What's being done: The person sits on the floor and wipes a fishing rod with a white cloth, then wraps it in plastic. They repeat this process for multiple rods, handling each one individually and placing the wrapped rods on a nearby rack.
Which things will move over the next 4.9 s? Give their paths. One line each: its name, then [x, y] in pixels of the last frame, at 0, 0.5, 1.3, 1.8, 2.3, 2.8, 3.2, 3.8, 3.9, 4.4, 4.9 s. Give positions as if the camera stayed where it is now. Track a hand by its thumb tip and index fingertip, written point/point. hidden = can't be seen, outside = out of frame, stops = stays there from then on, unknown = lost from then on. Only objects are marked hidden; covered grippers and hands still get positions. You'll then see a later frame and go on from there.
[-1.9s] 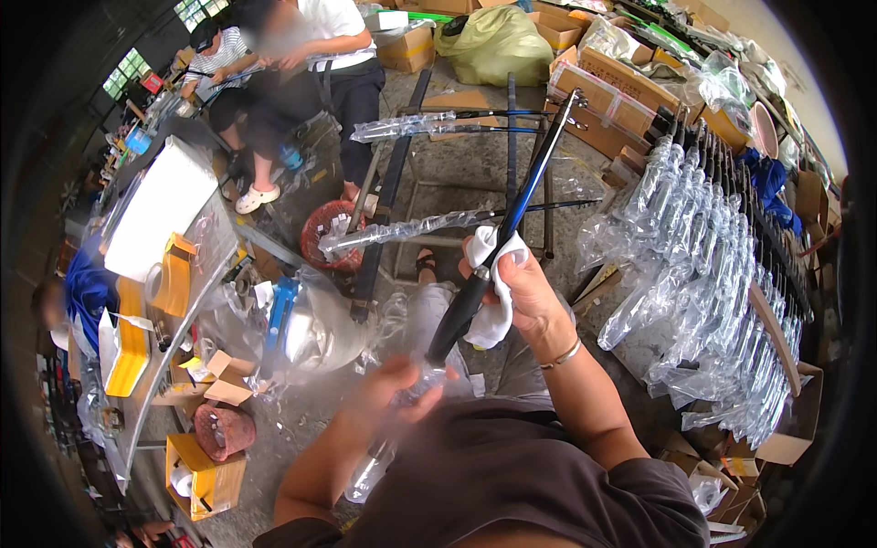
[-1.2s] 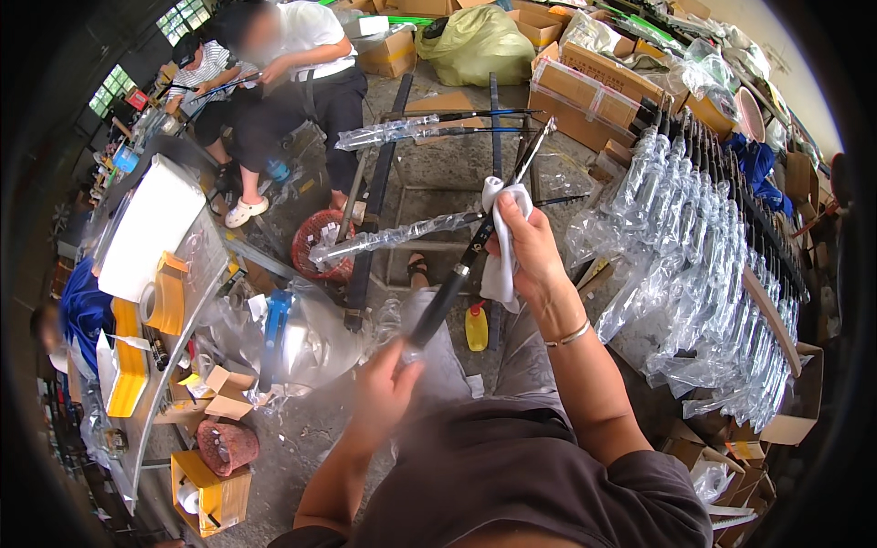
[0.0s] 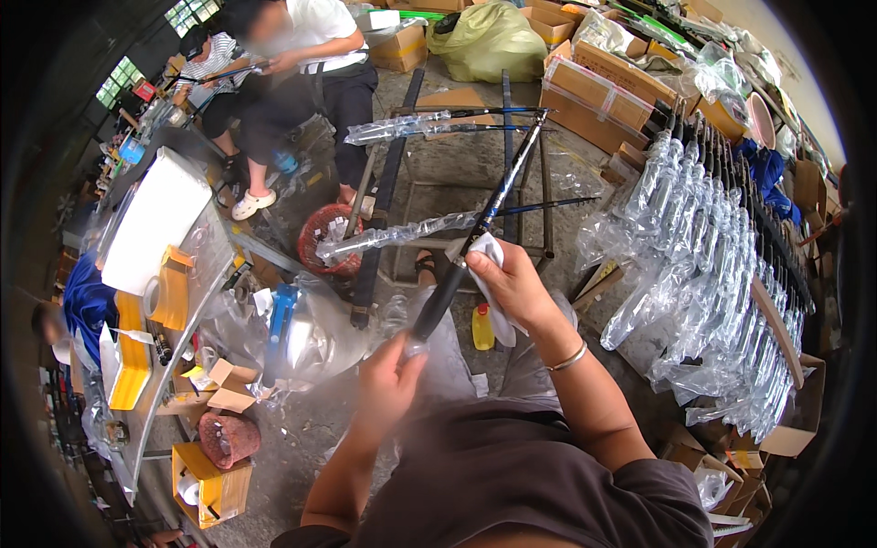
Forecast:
white cloth: [493, 281] [488, 328] [483, 340] [471, 297] [410, 226] [418, 240] [425, 252] [434, 271] [428, 308] [425, 294] [442, 281]
black and blue fishing rod with plastic sleeve: [438, 301] [336, 235] [324, 238] [340, 239] [387, 251] [401, 259] [409, 262] [424, 256] [427, 251] [426, 249] [415, 252]
left hand: [419, 353]/[413, 332] [354, 289]/[340, 273] [344, 295]/[332, 277] [360, 299]/[343, 281] [393, 318]/[376, 292] [405, 326]/[389, 300] [412, 331]/[396, 303] [420, 336]/[406, 306] [421, 335]/[407, 306] [410, 330]/[386, 304] [408, 332]/[389, 305]
right hand: [467, 258]/[464, 261] [465, 306]/[463, 310] [462, 316]/[460, 319] [458, 285]/[451, 276] [423, 234]/[398, 211] [435, 254]/[411, 225] [442, 265]/[419, 237] [447, 288]/[426, 258] [448, 315]/[424, 288] [448, 308]/[425, 285] [457, 298]/[439, 272]

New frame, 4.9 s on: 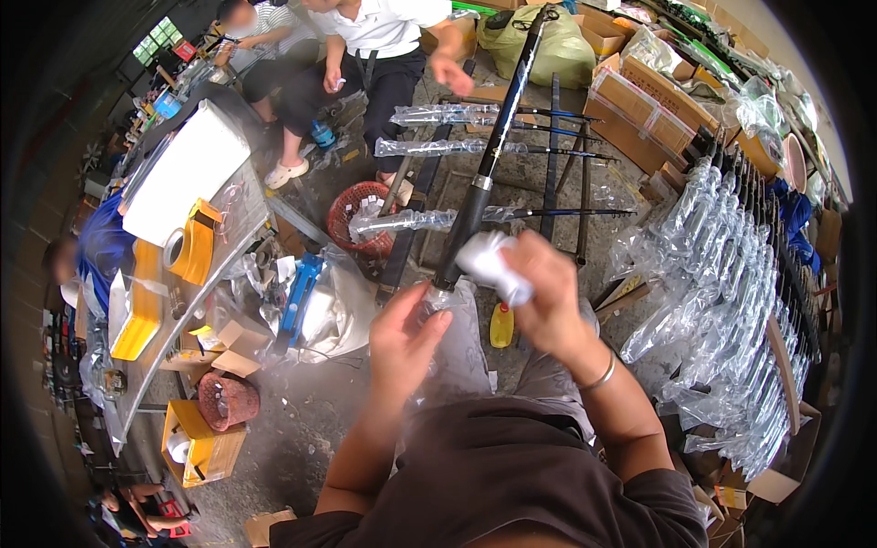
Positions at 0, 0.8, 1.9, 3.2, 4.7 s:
white cloth: [492, 266] [472, 245] [459, 291] hidden hidden
black and blue fishing rod with plastic sleeve: [463, 236] [470, 221] [457, 224] [462, 152] [770, 322]
left hand: [445, 314]/[429, 285] [449, 305]/[446, 279] [409, 292]/[460, 306] [454, 224]/[437, 208] outside
right hand: [503, 286]/[493, 256] [496, 262]/[474, 231] [479, 299]/[458, 276] [473, 340]/[472, 325] [755, 362]/[752, 364]

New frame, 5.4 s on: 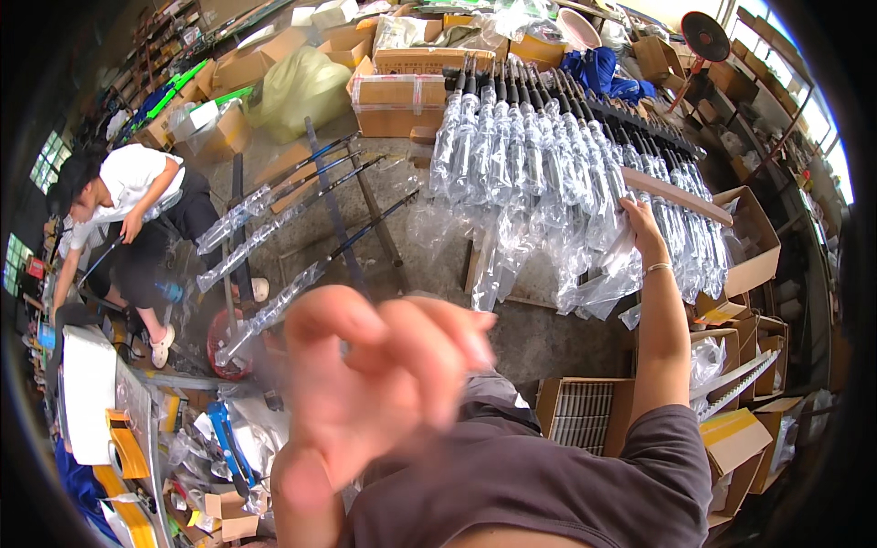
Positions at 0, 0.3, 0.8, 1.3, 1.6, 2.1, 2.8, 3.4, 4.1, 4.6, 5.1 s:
white cloth: hidden hidden hidden [629, 175] [498, 207] [363, 259] [312, 241] [257, 251] [253, 353] [298, 403] [338, 355]
black and blue fishing rod with plastic sleeve: [302, 207] [302, 207] [302, 207] [302, 207] [302, 207] [302, 207] [298, 218] [247, 207] [211, 328] [226, 386] [240, 379]
left hand: [288, 527]/[377, 287] [261, 386]/[289, 308] [312, 382]/[288, 357] [331, 379]/[323, 369] [322, 392]/[319, 385] [345, 360]/[318, 347] [331, 369]/[312, 360] [336, 366]/[315, 355] [182, 353]/[180, 323] [252, 377]/[231, 356] [280, 380]/[258, 360]
right hand: [619, 198]/[618, 205] [617, 199]/[614, 205] [626, 197]/[637, 202] [633, 173]/[629, 177] [492, 203]/[493, 191] [344, 214]/[343, 229] [306, 203]/[306, 215] [245, 213]/[245, 216] [245, 382]/[245, 349] [284, 421]/[271, 386] [321, 326]/[314, 321]

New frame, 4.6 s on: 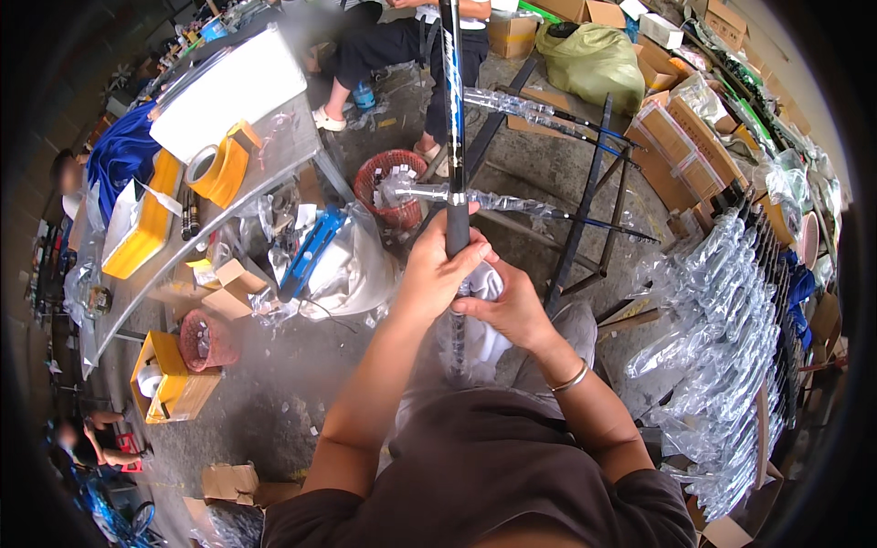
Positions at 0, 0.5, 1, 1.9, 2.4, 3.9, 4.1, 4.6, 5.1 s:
white cloth: [482, 301] [543, 299] [551, 277] [542, 258] [543, 278] [569, 247] [530, 227] [490, 236] [497, 256]
black and blue fishing rod with plastic sleeve: [458, 230] [460, 233] [477, 232] [467, 230] [473, 229] [446, 211] [462, 181] [445, 197] [421, 191]
left hand: [484, 247]/[475, 210] [482, 268]/[476, 233] [484, 256]/[495, 252] [498, 274]/[490, 256] [501, 273]/[496, 268] [480, 251]/[481, 241] [492, 222]/[491, 210] [474, 208]/[508, 196] [463, 223]/[482, 200]
right hand: [455, 304]/[468, 264] [562, 268]/[547, 255] [599, 250]/[560, 237] [542, 253]/[540, 254] [580, 218]/[565, 222] [613, 222]/[573, 215] [568, 186]/[558, 203] [463, 292]/[447, 264] [524, 257]/[535, 228]

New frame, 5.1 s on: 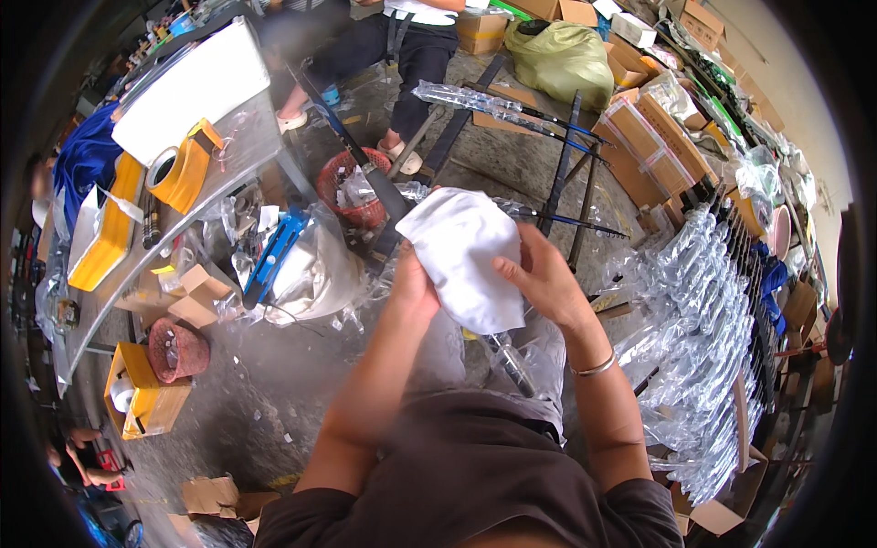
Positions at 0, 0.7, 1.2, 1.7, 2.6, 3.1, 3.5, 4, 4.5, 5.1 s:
white cloth: [466, 258] [509, 230] [534, 222] [486, 199] [480, 264] [488, 270] [538, 294] [517, 231] [496, 248] [549, 222]
black and blue fishing rod with plastic sleeve: [386, 192] [420, 197] [435, 205] [436, 186] [423, 197] [445, 200] [452, 225] [473, 240] [506, 217] [526, 225]
left hand: [431, 225]/[450, 200] [461, 232]/[462, 198] [476, 250]/[470, 233] [461, 218]/[473, 208] [457, 237]/[459, 215] [482, 254]/[477, 216] [476, 269]/[468, 250] [475, 291]/[477, 286] [487, 279]/[467, 248] [484, 282]/[472, 246]
right hand: [495, 258]/[505, 228] [530, 172]/[525, 184] [578, 151]/[572, 143] [487, 272]/[485, 251] [503, 261]/[498, 233] [503, 270]/[502, 262] [557, 245]/[560, 256] [514, 247]/[513, 224] [508, 269]/[506, 250] [532, 240]/[541, 218]

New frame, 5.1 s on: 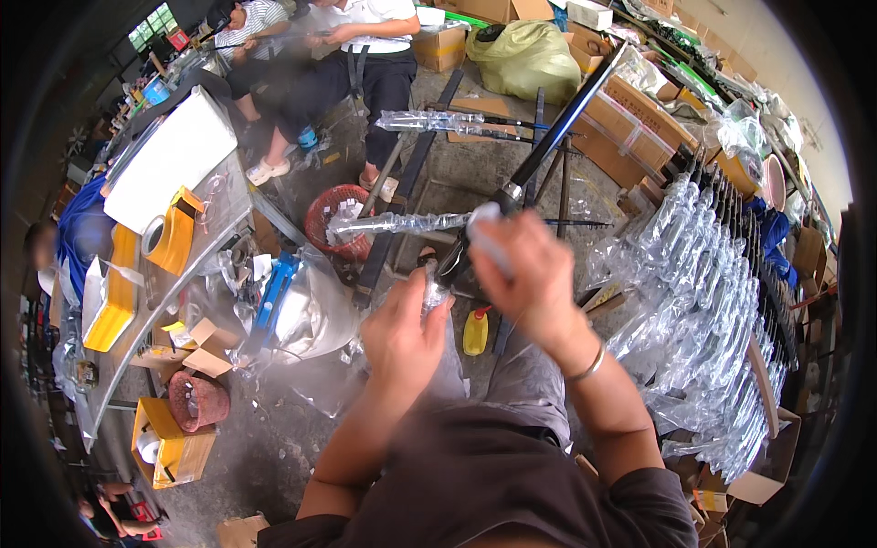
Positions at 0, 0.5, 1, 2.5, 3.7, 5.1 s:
white cloth: [488, 236] [494, 219] [483, 262] [454, 269] [483, 230] [511, 256]
black and blue fishing rod with plastic sleeve: [477, 240] [481, 247] [481, 236] [465, 242] [442, 258] [443, 248]
left hand: [446, 303]/[425, 270] [453, 305]/[432, 271] [452, 309]/[440, 281] [440, 315]/[431, 293] [399, 302]/[441, 342] [425, 300]/[438, 308]
right hand: [478, 256]/[476, 234] [487, 254]/[481, 230] [470, 281]/[489, 254] [480, 271]/[459, 253] [476, 254]/[470, 232] [499, 241]/[496, 205]

